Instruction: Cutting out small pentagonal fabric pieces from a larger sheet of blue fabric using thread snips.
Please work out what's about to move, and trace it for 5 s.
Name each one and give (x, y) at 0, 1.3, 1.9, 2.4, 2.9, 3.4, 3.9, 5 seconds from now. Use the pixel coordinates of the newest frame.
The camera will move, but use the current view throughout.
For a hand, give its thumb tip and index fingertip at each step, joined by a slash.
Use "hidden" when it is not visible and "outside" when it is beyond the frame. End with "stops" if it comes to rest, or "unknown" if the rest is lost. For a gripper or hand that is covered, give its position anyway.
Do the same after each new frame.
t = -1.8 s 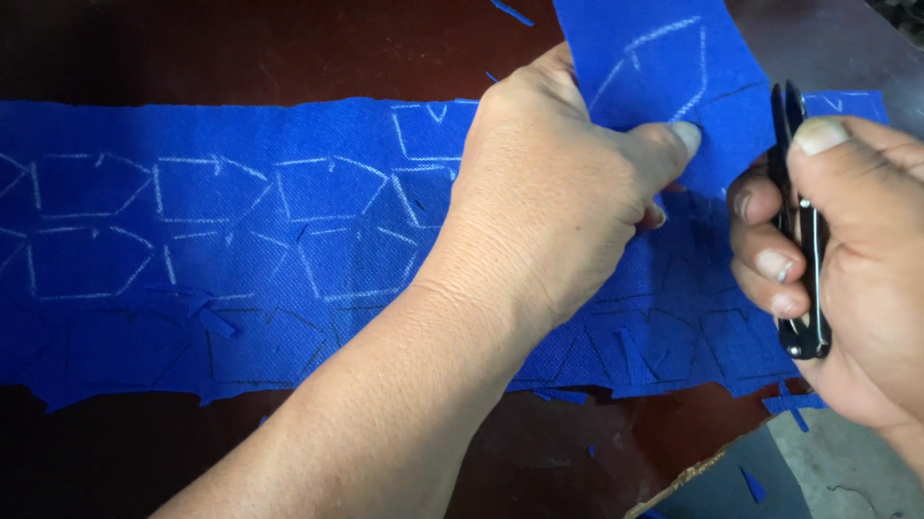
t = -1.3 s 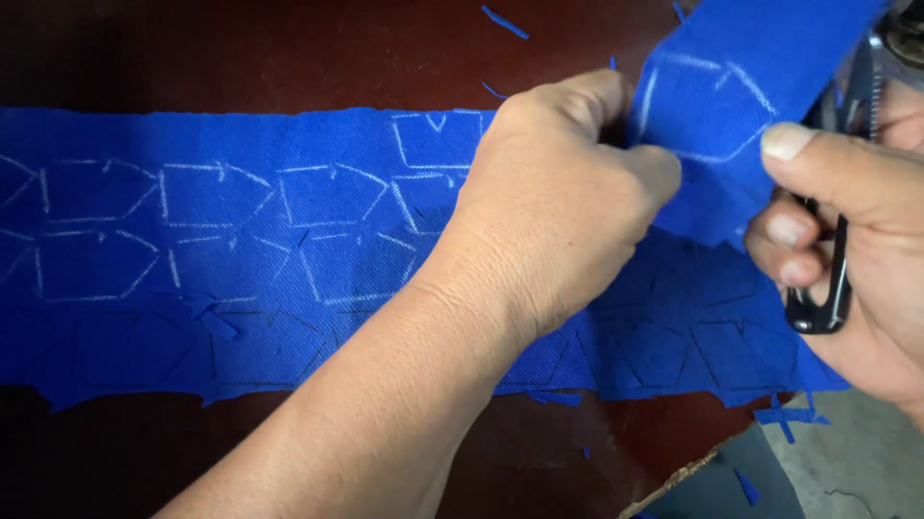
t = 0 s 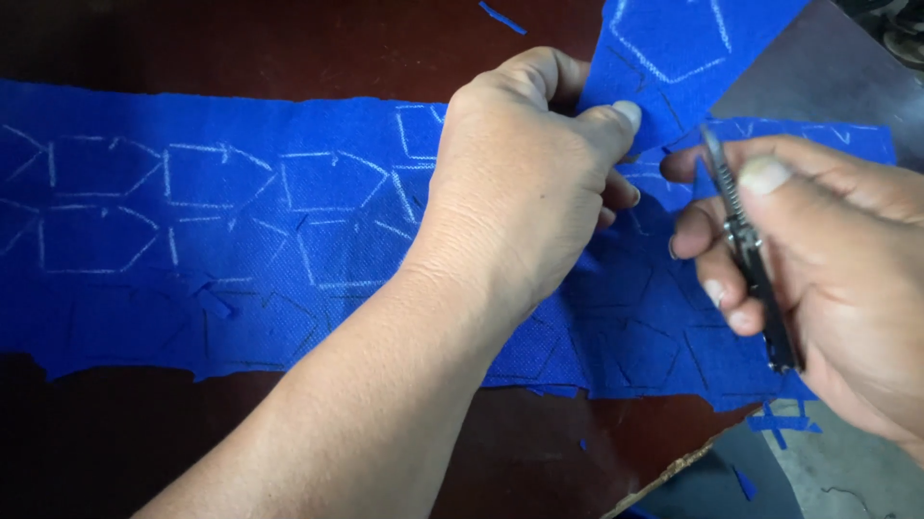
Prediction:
black thread snips: (748, 252) (751, 232) (744, 236) stops
blue fabric piece with chalk pentagon: (671, 50) (697, 72) (695, 74) (703, 75) (699, 77) (698, 78) (697, 77) (716, 78)
left hand: (627, 108)/(614, 125) (645, 117)/(636, 118) (651, 119)/(635, 112) (657, 125)/(634, 122) (663, 127)/(638, 121) (663, 127)/(638, 121) (663, 127)/(638, 116) (660, 125)/(635, 123)
right hand: (744, 169)/(671, 177) (742, 148)/(666, 174) (730, 151)/(666, 176) (732, 148)/(681, 189) (739, 149)/(688, 186) (733, 150)/(687, 187) (728, 150)/(689, 196) (730, 153)/(728, 215)

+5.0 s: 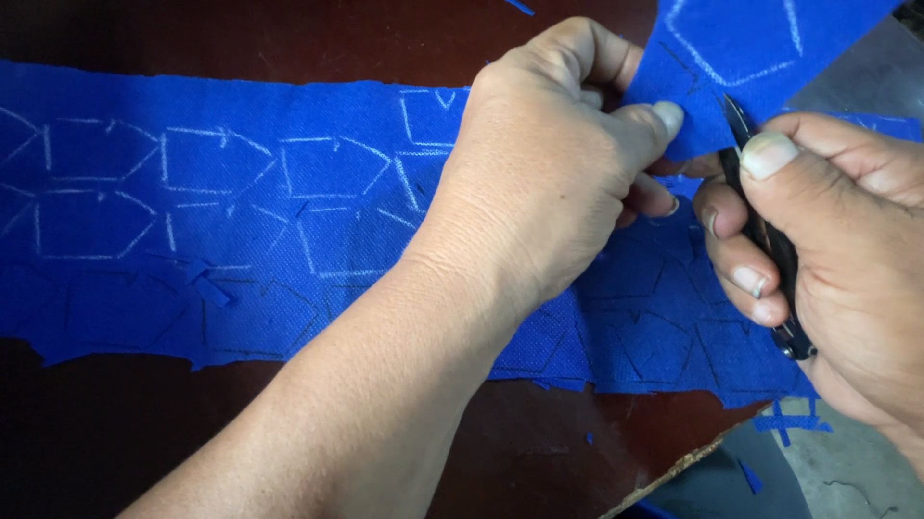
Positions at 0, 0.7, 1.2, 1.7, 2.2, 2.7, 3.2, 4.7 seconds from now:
black thread snips: (765, 231) (769, 230) (770, 233) (773, 231) (771, 234) (793, 223) (771, 225) (763, 214)
blue fabric piece with chalk pentagon: (736, 58) (745, 62) (747, 61) (750, 59) (743, 64) (656, 76) (729, 70) (729, 70)
left hand: (675, 109)/(648, 107) (684, 110)/(666, 106) (686, 121)/(665, 112) (690, 124)/(673, 120) (685, 128)/(672, 123) (627, 84)/(626, 92) (667, 80)/(651, 103) (644, 101)/(633, 104)
right hand: (748, 139)/(744, 205) (751, 141)/(751, 203) (748, 143)/(751, 208) (752, 143)/(749, 211) (748, 146)/(767, 211) (798, 142)/(708, 162) (748, 133)/(674, 171) (728, 128)/(664, 165)

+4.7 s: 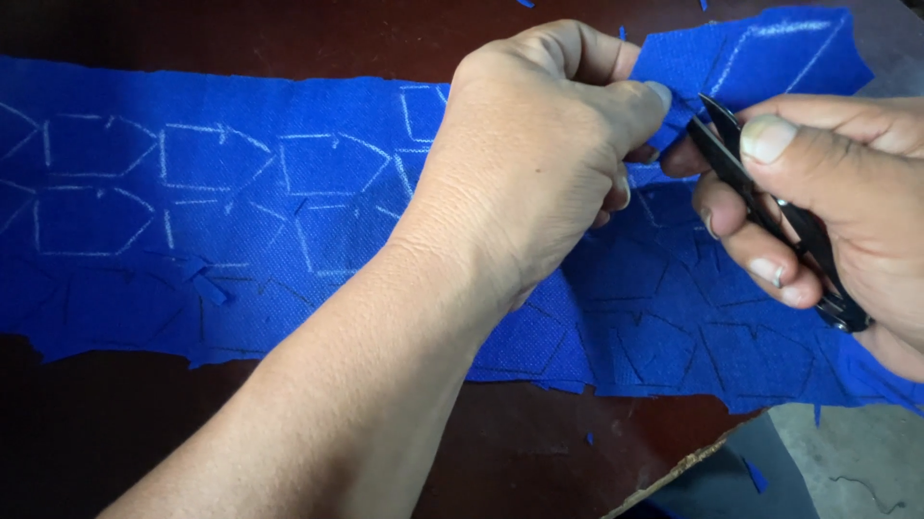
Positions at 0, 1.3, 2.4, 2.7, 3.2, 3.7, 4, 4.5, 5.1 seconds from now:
black thread snips: (775, 213) (777, 209) (790, 193) (790, 123) (802, 143) (816, 195) (804, 207) (837, 176) (761, 214)
blue fabric piece with chalk pentagon: (744, 65) (744, 61) (691, 45) (690, 61) (696, 69) (675, 39) (672, 19) (652, 24) (689, 31)
left hand: (655, 97)/(643, 99) (670, 101)/(647, 100) (648, 100)/(624, 68) (690, 119)/(652, 112) (654, 138)/(643, 131) (667, 107)/(663, 102) (659, 108)/(663, 85) (655, 80)/(634, 110) (683, 80)/(658, 116)
right hand: (741, 125)/(674, 163) (729, 128)/(675, 169) (828, 96)/(725, 102) (688, 127)/(743, 52) (728, 149)/(739, 76) (832, 116)/(779, 112) (812, 132)/(747, 136) (868, 91)/(789, 91) (755, 127)/(693, 152)

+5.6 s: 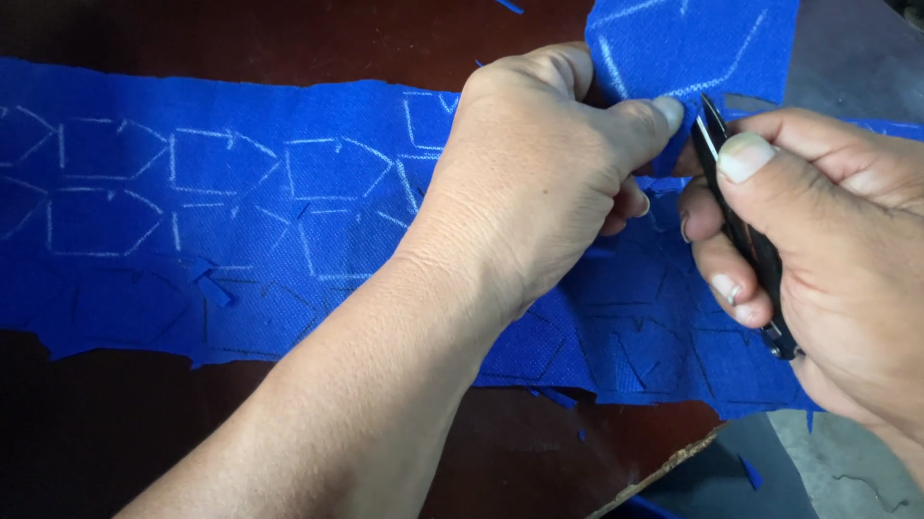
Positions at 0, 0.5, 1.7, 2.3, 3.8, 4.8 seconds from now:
black thread snips: (745, 231) (747, 233) (748, 238) (789, 219) (817, 188) (759, 214)
blue fabric piece with chalk pentagon: (686, 55) (685, 52) (691, 60) (676, 31) (705, 50) (758, 40)
left hand: (681, 100)/(662, 121) (680, 105)/(667, 126) (665, 94)/(640, 137) (626, 93)/(617, 113) (672, 72)/(635, 114) (664, 67)/(633, 115)
right hand: (730, 137)/(689, 179) (719, 148)/(687, 183) (719, 150)/(680, 181) (797, 137)/(720, 152) (833, 80)/(749, 90) (735, 122)/(714, 210)

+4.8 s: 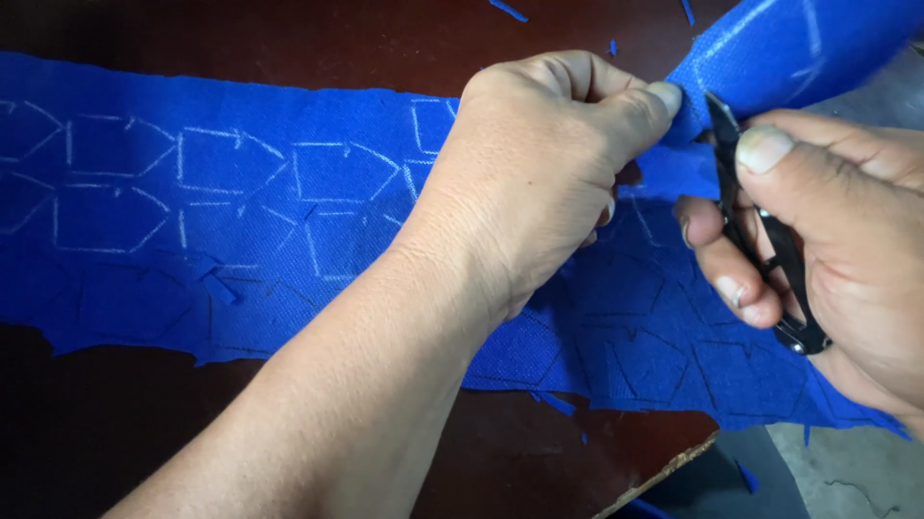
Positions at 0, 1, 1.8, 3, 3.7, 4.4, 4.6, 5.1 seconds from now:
black thread snips: (761, 228) (757, 235) (747, 229) (762, 232) (849, 240) (777, 231) (772, 238) (754, 226)
blue fabric piece with chalk pentagon: (765, 61) (757, 56) (758, 74) (753, 81) (682, 101) (685, 95) (686, 96) (751, 79)
left hand: (673, 83)/(642, 129) (658, 72)/(630, 130) (664, 114)/(642, 158) (663, 98)/(635, 136) (648, 87)/(624, 135) (654, 84)/(627, 144) (658, 82)/(635, 141) (672, 97)/(643, 130)
right hand: (738, 138)/(716, 223) (755, 156)/(707, 204) (729, 149)/(717, 201) (763, 145)/(744, 206) (851, 147)/(716, 180) (771, 147)/(669, 189) (764, 150)/(660, 192) (729, 141)/(724, 211)

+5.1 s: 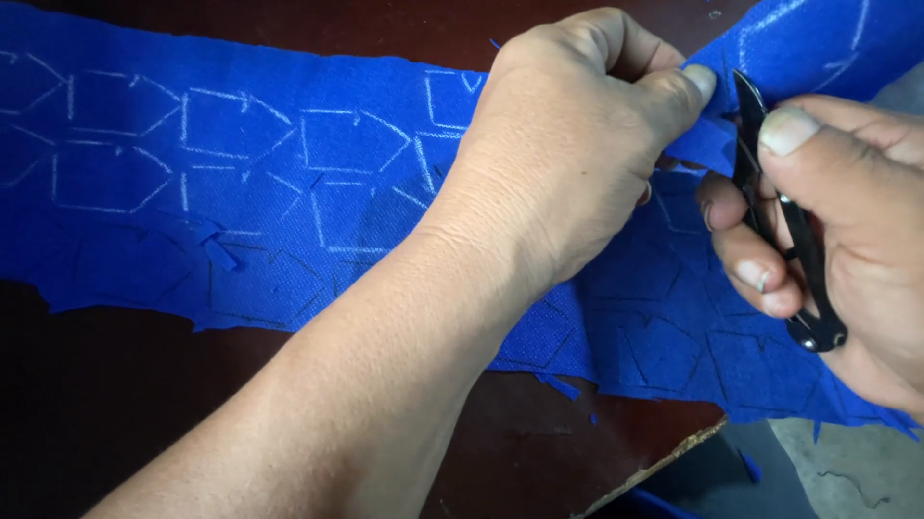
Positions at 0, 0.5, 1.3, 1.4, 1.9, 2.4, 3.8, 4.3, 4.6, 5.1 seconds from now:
black thread snips: (781, 213) (769, 210) (770, 207) (772, 207) (776, 208) (770, 209) (769, 200) (789, 195) (791, 198) (865, 175)
blue fabric piece with chalk pentagon: (794, 50) (787, 46) (804, 42) (806, 42) (815, 44) (805, 39) (662, 27) stops
small blue fabric cutout: hidden hidden hidden hidden hidden hidden (700, 119) (699, 111) (649, 39) (595, 28)
left hand: (706, 70)/(674, 104) (704, 75)/(677, 114) (713, 78)/(686, 117) (711, 79)/(685, 118) (714, 77)/(687, 116) (719, 67)/(689, 110) (687, 59)/(661, 102) (666, 100)/(652, 35) (624, 12)/(598, 39) outside/(551, 12)
right hand: (760, 123)/(750, 197) (752, 119)/(740, 185) (754, 114)/(742, 181) (754, 118)/(745, 181) (768, 120)/(759, 178) (753, 121)/(748, 182) (761, 114)/(738, 172) (829, 82)/(717, 128) (822, 90)/(713, 129) (832, 97)/(800, 76)

